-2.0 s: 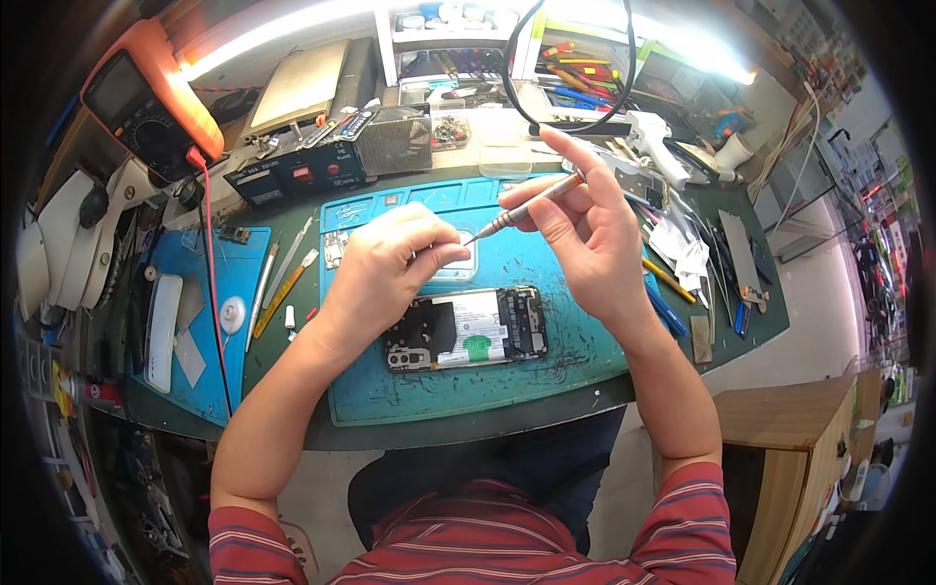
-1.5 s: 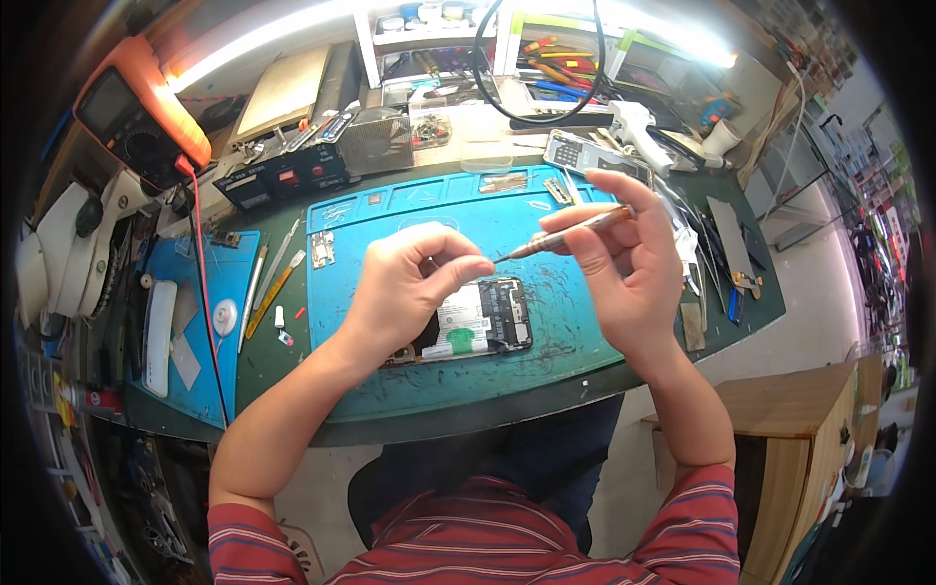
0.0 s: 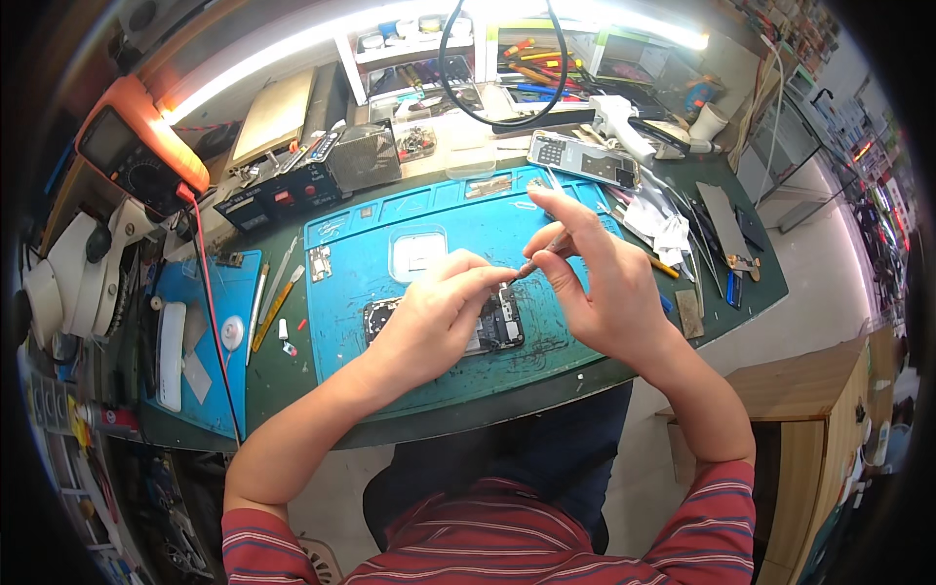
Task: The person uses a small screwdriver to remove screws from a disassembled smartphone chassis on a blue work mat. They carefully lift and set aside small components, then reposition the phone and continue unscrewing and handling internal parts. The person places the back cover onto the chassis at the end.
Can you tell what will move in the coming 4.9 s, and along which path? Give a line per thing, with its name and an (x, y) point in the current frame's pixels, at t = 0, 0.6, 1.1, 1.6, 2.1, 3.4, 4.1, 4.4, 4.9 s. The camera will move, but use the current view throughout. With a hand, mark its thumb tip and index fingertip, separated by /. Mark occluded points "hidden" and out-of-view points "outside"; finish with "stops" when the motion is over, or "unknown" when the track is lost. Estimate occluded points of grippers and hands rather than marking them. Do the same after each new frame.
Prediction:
small metal precision screwdriver: (547, 252) (533, 247) (524, 238) (524, 239) (525, 241) (465, 232) (471, 214) (477, 216) (505, 246)
left hand: (487, 296)/(514, 274) (487, 300)/(510, 276) (484, 302)/(500, 263) (482, 306)/(498, 271) (483, 306)/(499, 271) (394, 231)/(393, 224) (428, 263)/(426, 248) (436, 265)/(427, 256) (459, 291)/(450, 280)
right hand: (542, 256)/(534, 189) (527, 253)/(506, 195) (511, 248)/(498, 178) (507, 253)/(496, 178) (524, 246)/(503, 179) (463, 220)/(465, 167) (473, 203)/(483, 146) (476, 208)/(483, 148) (506, 247)/(491, 171)

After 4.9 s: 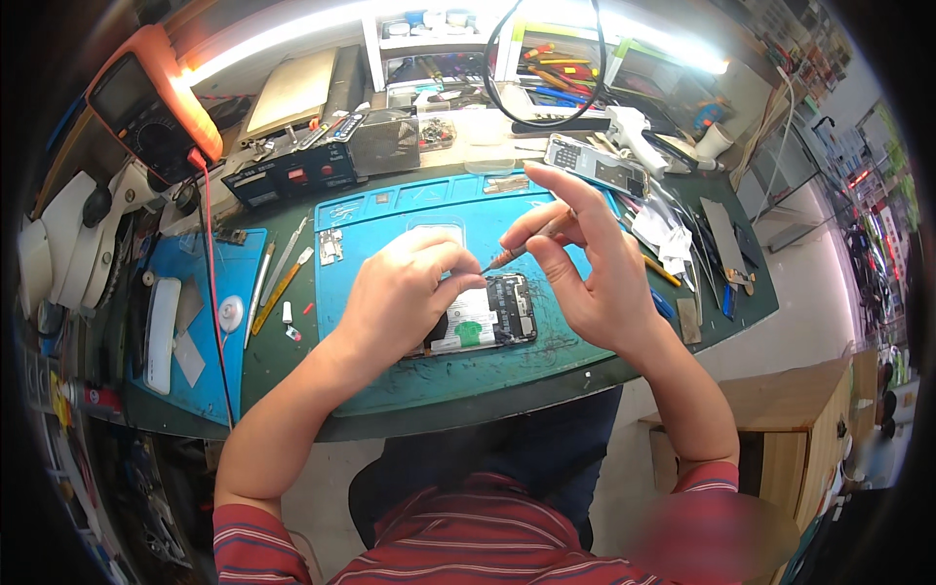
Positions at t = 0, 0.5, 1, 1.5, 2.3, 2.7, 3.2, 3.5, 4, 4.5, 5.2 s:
small metal precision screwdriver: (532, 241) (559, 285) (545, 289) (540, 281) (541, 274) (539, 273) (538, 273) (541, 271) (539, 270) (538, 272) (542, 264)
left hand: (473, 284)/(465, 273) (493, 327)/(510, 311) (493, 322)/(511, 306) (493, 310)/(502, 297) (434, 245)/(432, 234) (448, 256)/(439, 250) (447, 250)/(439, 244) (448, 242)/(442, 234) (466, 267)/(474, 242) (477, 281)/(481, 259) (489, 293)/(495, 266)
right hand: (531, 243)/(527, 168) (550, 288)/(547, 227) (537, 302)/(514, 248) (522, 292)/(509, 221) (525, 291)/(510, 217) (531, 299)/(509, 219) (524, 293)/(502, 218) (529, 292)/(511, 213) (525, 285)/(502, 216) (533, 283)/(504, 220) (528, 282)/(516, 210)

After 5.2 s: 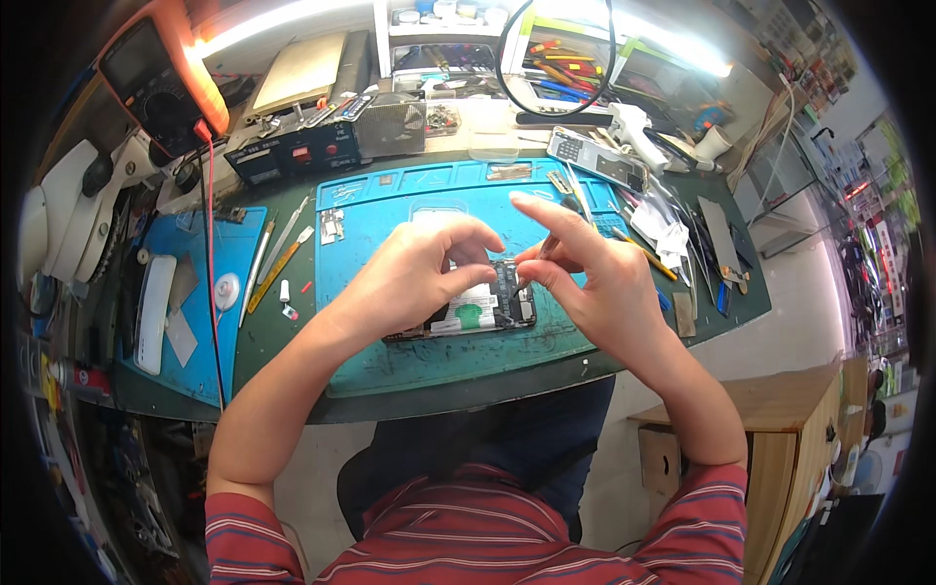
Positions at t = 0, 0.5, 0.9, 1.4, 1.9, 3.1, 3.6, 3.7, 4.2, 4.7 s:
small metal precision screwdriver: (546, 249) (579, 241) (590, 249) (591, 246) (598, 259) (580, 252) (580, 251) (578, 252) (597, 258) (564, 292)
left hand: (490, 277)/(496, 251) (501, 277)/(508, 252) (507, 268)/(506, 245) (504, 266)/(503, 245) (492, 241)/(497, 240) (481, 228)/(488, 228) (476, 223)/(487, 231) (474, 224)/(485, 231) (512, 268)/(519, 243) (502, 325)/(521, 315)
right hand: (530, 267)/(522, 195) (578, 236)/(603, 162) (596, 245)/(618, 201) (596, 241)/(617, 202) (599, 263)/(635, 237) (577, 259)/(600, 212) (577, 257)/(604, 208) (573, 259)/(600, 215) (587, 263)/(615, 207) (550, 299)/(552, 236)

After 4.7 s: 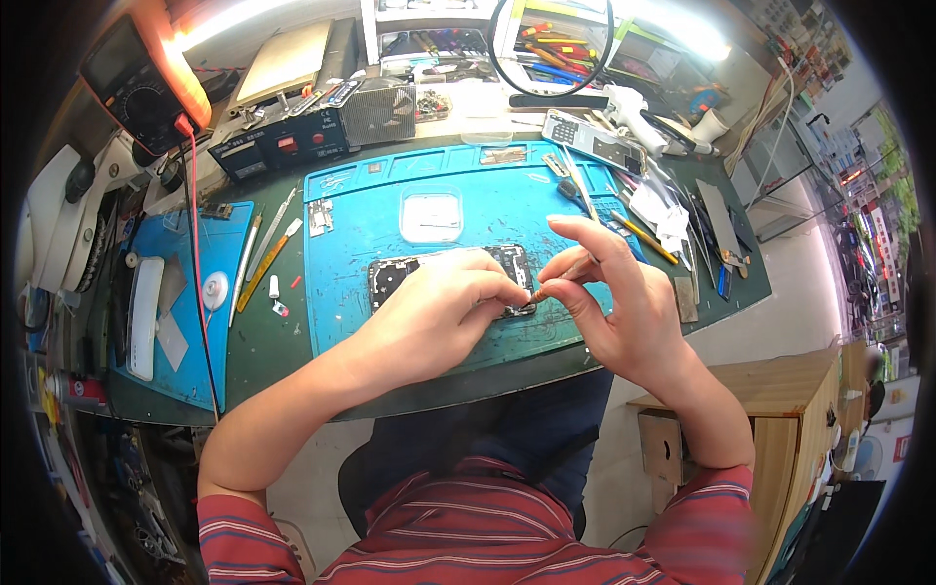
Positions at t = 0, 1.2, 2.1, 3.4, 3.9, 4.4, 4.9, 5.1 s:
small metal precision screwdriver: (566, 278) (551, 279) (547, 283) (556, 269) (553, 275) (561, 269) (556, 273) (553, 266)
left hand: (501, 313)/(520, 302) (504, 313)/(516, 304) (507, 312)/(518, 299) (544, 312)/(524, 292) (545, 307)/(521, 288) stops
right hand: (551, 285)/(552, 219) (533, 298)/(521, 215) (545, 286)/(513, 222) (544, 280)/(516, 226) (548, 280)/(517, 231) (550, 279)/(530, 220) (552, 277)/(525, 224) (545, 276)/(521, 219)

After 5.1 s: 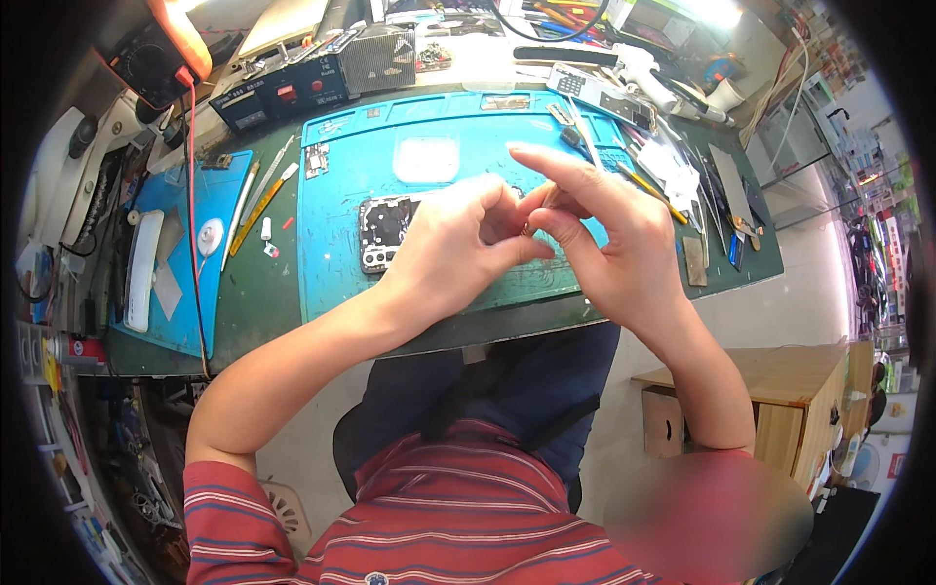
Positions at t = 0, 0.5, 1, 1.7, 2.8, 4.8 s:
small metal precision screwdriver: (548, 203) (552, 204) (539, 207) (542, 212) (554, 205) (490, 144)
left hand: (542, 254)/(524, 229) (534, 247)/(525, 223) (536, 248)/(522, 226) (529, 252)/(514, 226) (536, 248)/(522, 230) (423, 161)/(426, 149)
right hand: (540, 217)/(513, 151) (548, 216)/(521, 154) (539, 215)/(506, 149) (544, 217)/(512, 154) (555, 219)/(529, 151) (492, 135)/(500, 84)

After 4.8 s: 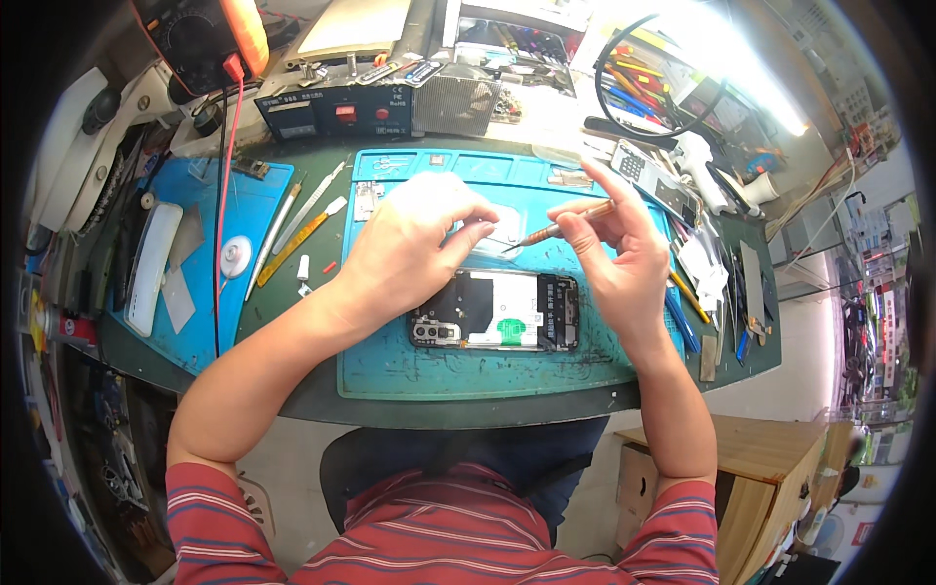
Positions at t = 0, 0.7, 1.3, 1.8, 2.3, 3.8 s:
small metal precision screwdriver: (557, 227) (584, 211) (594, 223) (639, 265) (628, 275) (610, 270)
left hand: (485, 227)/(489, 214) (495, 237)/(494, 225) (508, 250)/(497, 236) (557, 284)/(544, 268) (548, 300)/(562, 288) (538, 258)/(546, 235)
right hand: (563, 219)/(580, 163) (587, 204)/(615, 148) (593, 219)/(621, 153) (626, 260)/(662, 198) (618, 272)/(640, 217) (595, 273)/(602, 202)

